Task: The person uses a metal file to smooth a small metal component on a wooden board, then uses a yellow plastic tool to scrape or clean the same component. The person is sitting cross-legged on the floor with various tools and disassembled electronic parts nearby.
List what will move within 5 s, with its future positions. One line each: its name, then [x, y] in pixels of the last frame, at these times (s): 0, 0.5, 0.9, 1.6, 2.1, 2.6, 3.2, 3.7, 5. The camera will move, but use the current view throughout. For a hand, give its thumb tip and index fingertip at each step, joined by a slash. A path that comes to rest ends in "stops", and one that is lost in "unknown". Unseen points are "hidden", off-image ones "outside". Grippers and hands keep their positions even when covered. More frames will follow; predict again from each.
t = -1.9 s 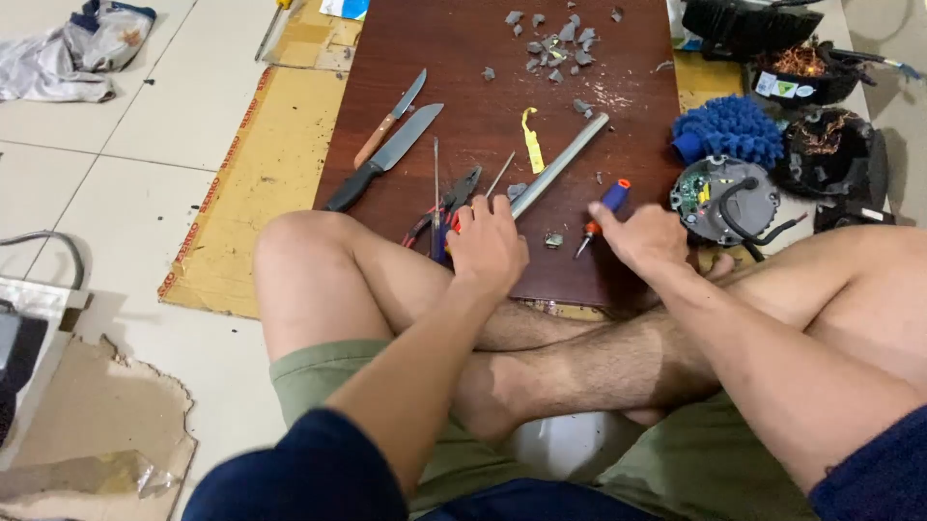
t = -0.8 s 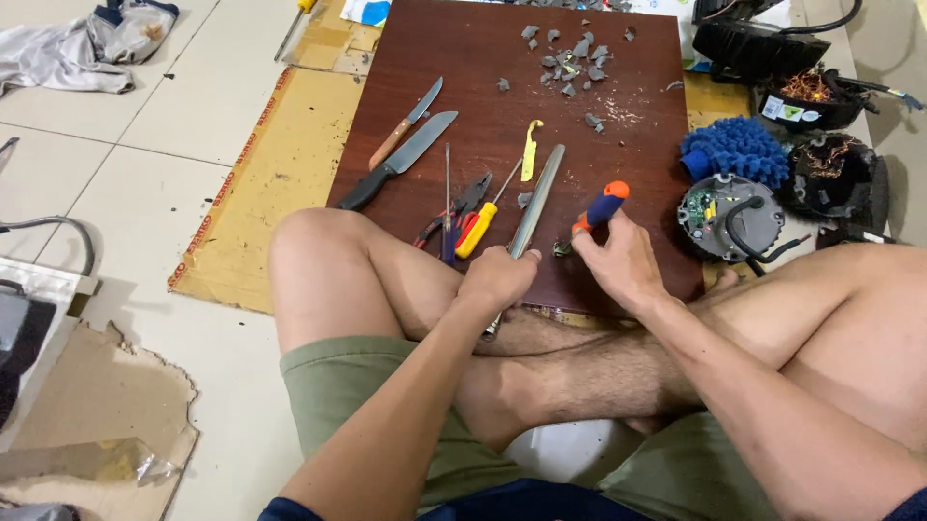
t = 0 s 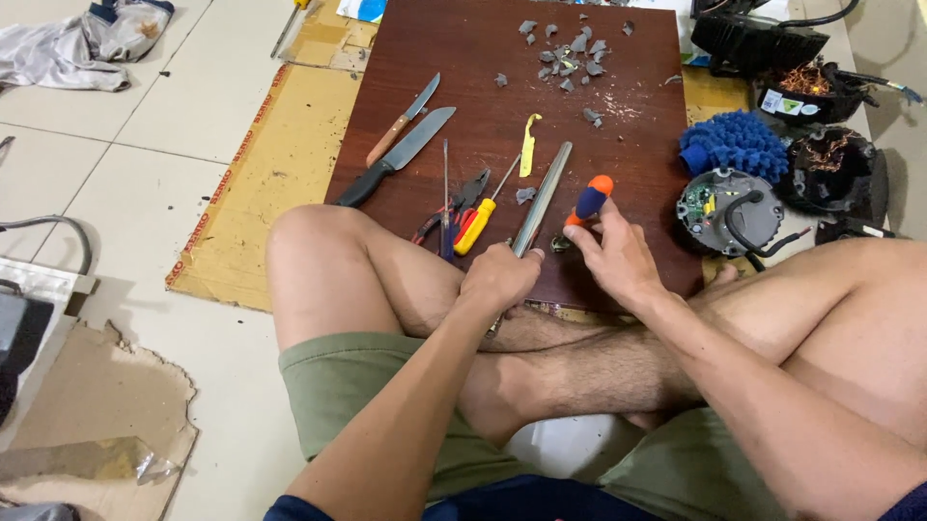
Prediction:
silver metal pipe: [535, 221] [532, 219] [539, 186] [577, 184] [594, 113] [580, 202] [531, 196] [536, 207] [533, 210]
blue and orange screwdriver: [587, 205] [582, 207] [573, 209] [586, 209] [583, 199] [597, 212] [647, 194] [636, 214] [634, 188]
left hand: [540, 260]/[516, 276] [543, 259]/[515, 270] [529, 234]/[509, 252] [562, 248]/[523, 277] [580, 208]/[538, 240] [560, 267]/[526, 289] [528, 228]/[504, 246] [528, 233]/[509, 246] [528, 236]/[507, 245]
right hand: [570, 232]/[581, 214] [565, 233]/[575, 218] [554, 235]/[565, 218] [565, 238]/[574, 218] [564, 240]/[572, 217] [570, 243]/[582, 220] [611, 214]/[635, 216] [554, 257]/[560, 237] [608, 208]/[615, 206]

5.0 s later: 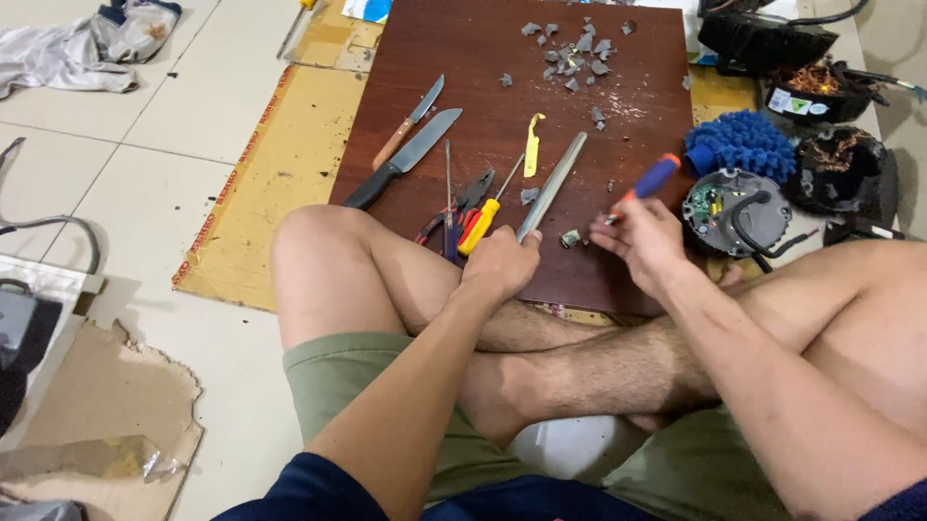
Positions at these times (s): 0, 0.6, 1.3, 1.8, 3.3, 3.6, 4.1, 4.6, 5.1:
silver metal pipe: [539, 210] [541, 207] [541, 207] [576, 149] [596, 112] [574, 182] [559, 205] [546, 192] [559, 177]
blue and orange screwdriver: [642, 188] [607, 197] [598, 200] [590, 198] [600, 204] [608, 201] [611, 198] [635, 178] [613, 190]
small metal component: [569, 237] [569, 237] [569, 237] [569, 237] [569, 237] [569, 237] [569, 237] [569, 237] [597, 210]
left hand: [533, 236]/[513, 245] [535, 235]/[514, 246] [536, 236]/[513, 245] [554, 214]/[534, 240] [585, 177]/[546, 218] [557, 244]/[532, 271] [547, 255]/[524, 284] [539, 222]/[518, 230] [528, 224]/[523, 216]
right hand: [615, 208]/[622, 206] [587, 222]/[587, 208] [580, 231]/[582, 214] [578, 235]/[584, 217] [580, 230]/[587, 227] [589, 233]/[587, 216] [593, 228]/[594, 206] [595, 224]/[605, 198] [605, 212]/[600, 194]

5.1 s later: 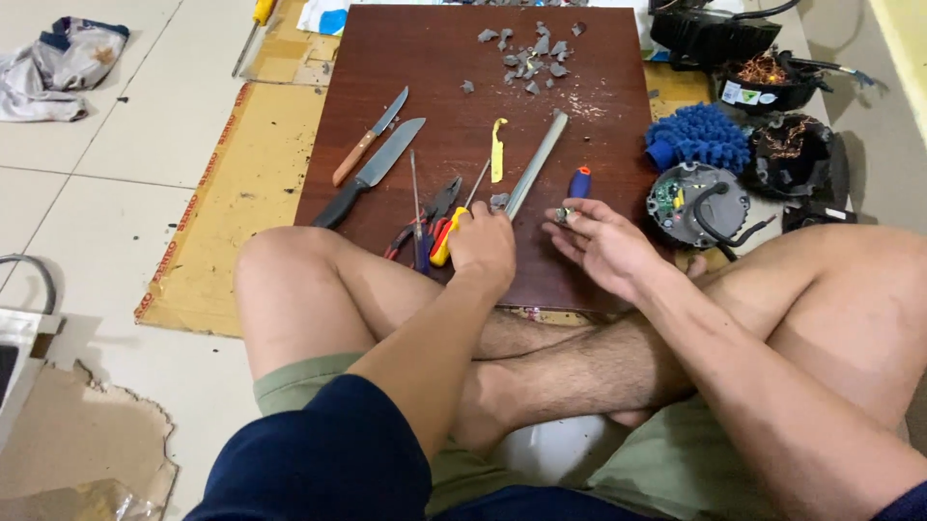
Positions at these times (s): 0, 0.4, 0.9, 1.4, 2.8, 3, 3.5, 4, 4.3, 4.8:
silver metal pipe: [524, 184] [519, 190] [519, 190] [519, 190] [515, 192] [508, 192] [541, 160] [559, 167] [555, 145] [535, 228]
blue and orange screwdriver: [578, 190] [578, 190] [578, 190] [578, 190] [567, 214] [565, 213] [552, 214] [556, 216] [553, 212] [565, 222]
small metal component: [562, 216] [534, 239] [527, 249] [523, 252] [529, 255] [531, 255] hidden hidden hidden [536, 255]
left hand: [497, 232]/[493, 224] [532, 268]/[526, 237] [528, 252]/[522, 243] [517, 244]/[510, 244] [491, 257]/[478, 242] [494, 227]/[483, 235] [536, 237]/[515, 249] [534, 250]/[506, 270] [534, 226]/[509, 249] [517, 284]/[491, 300]
right hand: [570, 217]/[565, 199] [544, 243]/[544, 227] [537, 259]/[536, 238] [532, 257]/[526, 244] [540, 250]/[547, 248] [539, 251]/[547, 243] [525, 255]/[542, 250] [539, 248]/[554, 257] [537, 249]/[553, 262] [543, 259]/[554, 257]

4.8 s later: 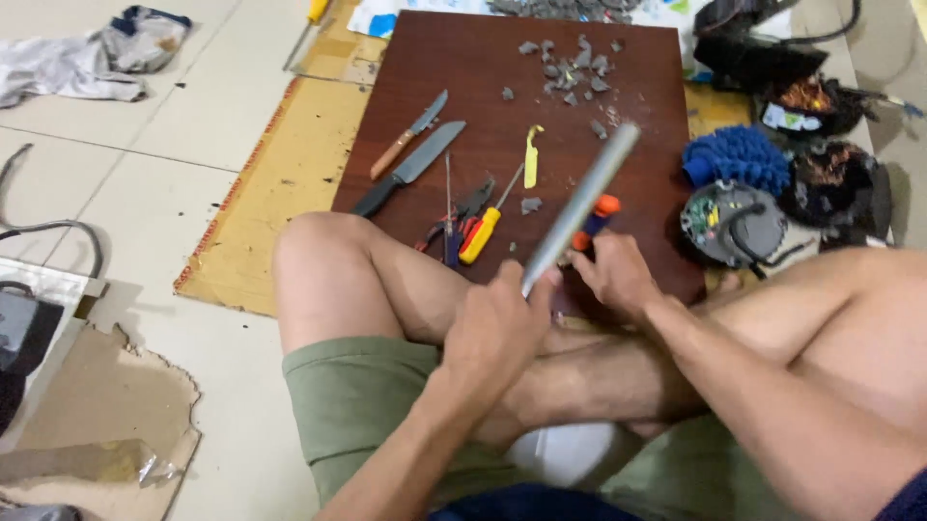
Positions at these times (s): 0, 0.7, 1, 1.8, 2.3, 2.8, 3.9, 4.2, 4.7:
silver metal pipe: [568, 226] [582, 221] [596, 141] [540, 196] [551, 195] [539, 198] [555, 209] [561, 222] [572, 238]
blue and orange screwdriver: [594, 224] [597, 225] [588, 210] [627, 216] [605, 217] [611, 205] [633, 204] stops
small metal component: [562, 260] [562, 260] [562, 260] [562, 260] [562, 260] [589, 244] [601, 189] [586, 188] [560, 185]
left hand: [548, 278]/[521, 293] [562, 258]/[535, 271] [580, 217]/[547, 241] [537, 233]/[517, 251] [537, 240]/[523, 223] [559, 263]/[562, 244] [567, 222]/[540, 245] [561, 249]/[534, 271] [573, 261]/[544, 283]
right hand: [570, 261]/[581, 259] [572, 255]/[581, 258] [563, 250]/[573, 253] [578, 246]/[586, 249] [602, 253]/[616, 247] [592, 258]/[593, 237] [608, 211]/[608, 189] [634, 220]/[653, 195] [635, 229]/[653, 202]

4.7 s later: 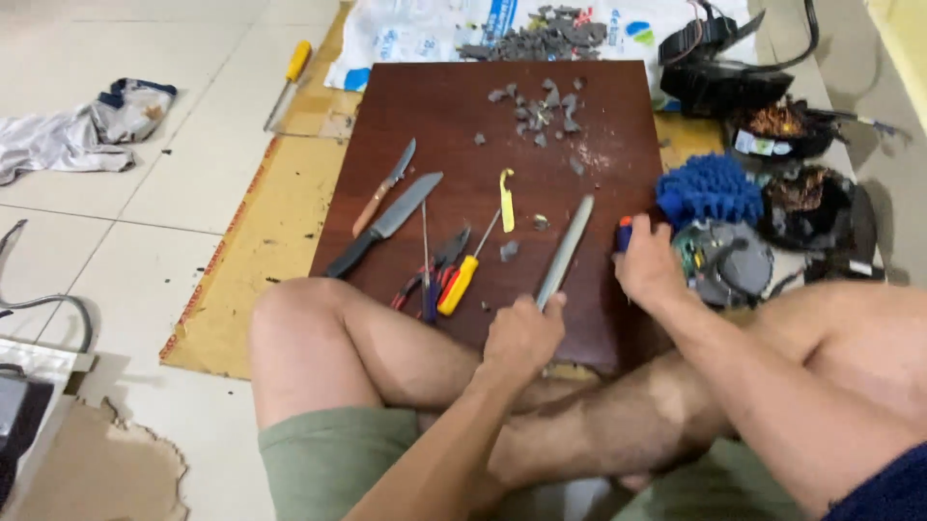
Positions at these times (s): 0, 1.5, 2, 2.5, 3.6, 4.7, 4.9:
silver metal pipe: [555, 274] [571, 214] [536, 273] [540, 283] [571, 249] [561, 264] [543, 309]
blue and orange screwdriver: [624, 236] [649, 236] [652, 237] [653, 237] [649, 233] [651, 229] [655, 223]
small metal component: [540, 221] [540, 221] [540, 221] [596, 242] [587, 251] stops
left hand: [556, 298]/[531, 319] [565, 257]/[542, 281] [540, 300]/[515, 319] [540, 311]/[517, 333] [563, 295]/[531, 315] [554, 317]/[522, 340] [545, 338]/[514, 354]
right hand: [621, 259]/[638, 231] [618, 263]/[625, 254] [616, 265]/[614, 261] [598, 251]/[602, 240] [632, 258]/[623, 265] [618, 261]/[635, 241] [629, 250]/[633, 242]

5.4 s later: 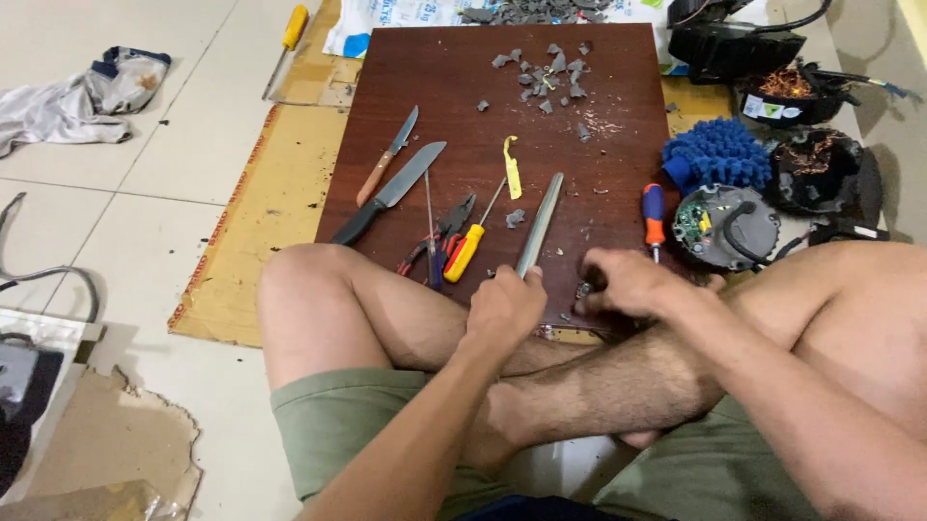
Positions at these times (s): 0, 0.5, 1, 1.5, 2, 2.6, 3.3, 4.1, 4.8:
silver metal pipe: [530, 250] [528, 203] [559, 214] stops
small metal component: [585, 291] [585, 250] [554, 281] [555, 281] [545, 274] [550, 281] [552, 280] [549, 285] [550, 276]
left hand: [534, 274]/[512, 288] [527, 241]/[499, 219] [550, 287]/[548, 280] [548, 280]/[548, 280] [536, 272]/[541, 271] [539, 278]/[546, 277] [544, 282]/[543, 266] [541, 273]/[543, 284] [554, 287]/[543, 268]
right hand: [585, 305]/[586, 275] [578, 270]/[593, 250] [564, 294]/[558, 277] [565, 293]/[561, 289] [583, 263]/[577, 260] [563, 288]/[550, 274] [558, 292]/[560, 278] [549, 296]/[560, 290] [557, 275]/[556, 285]

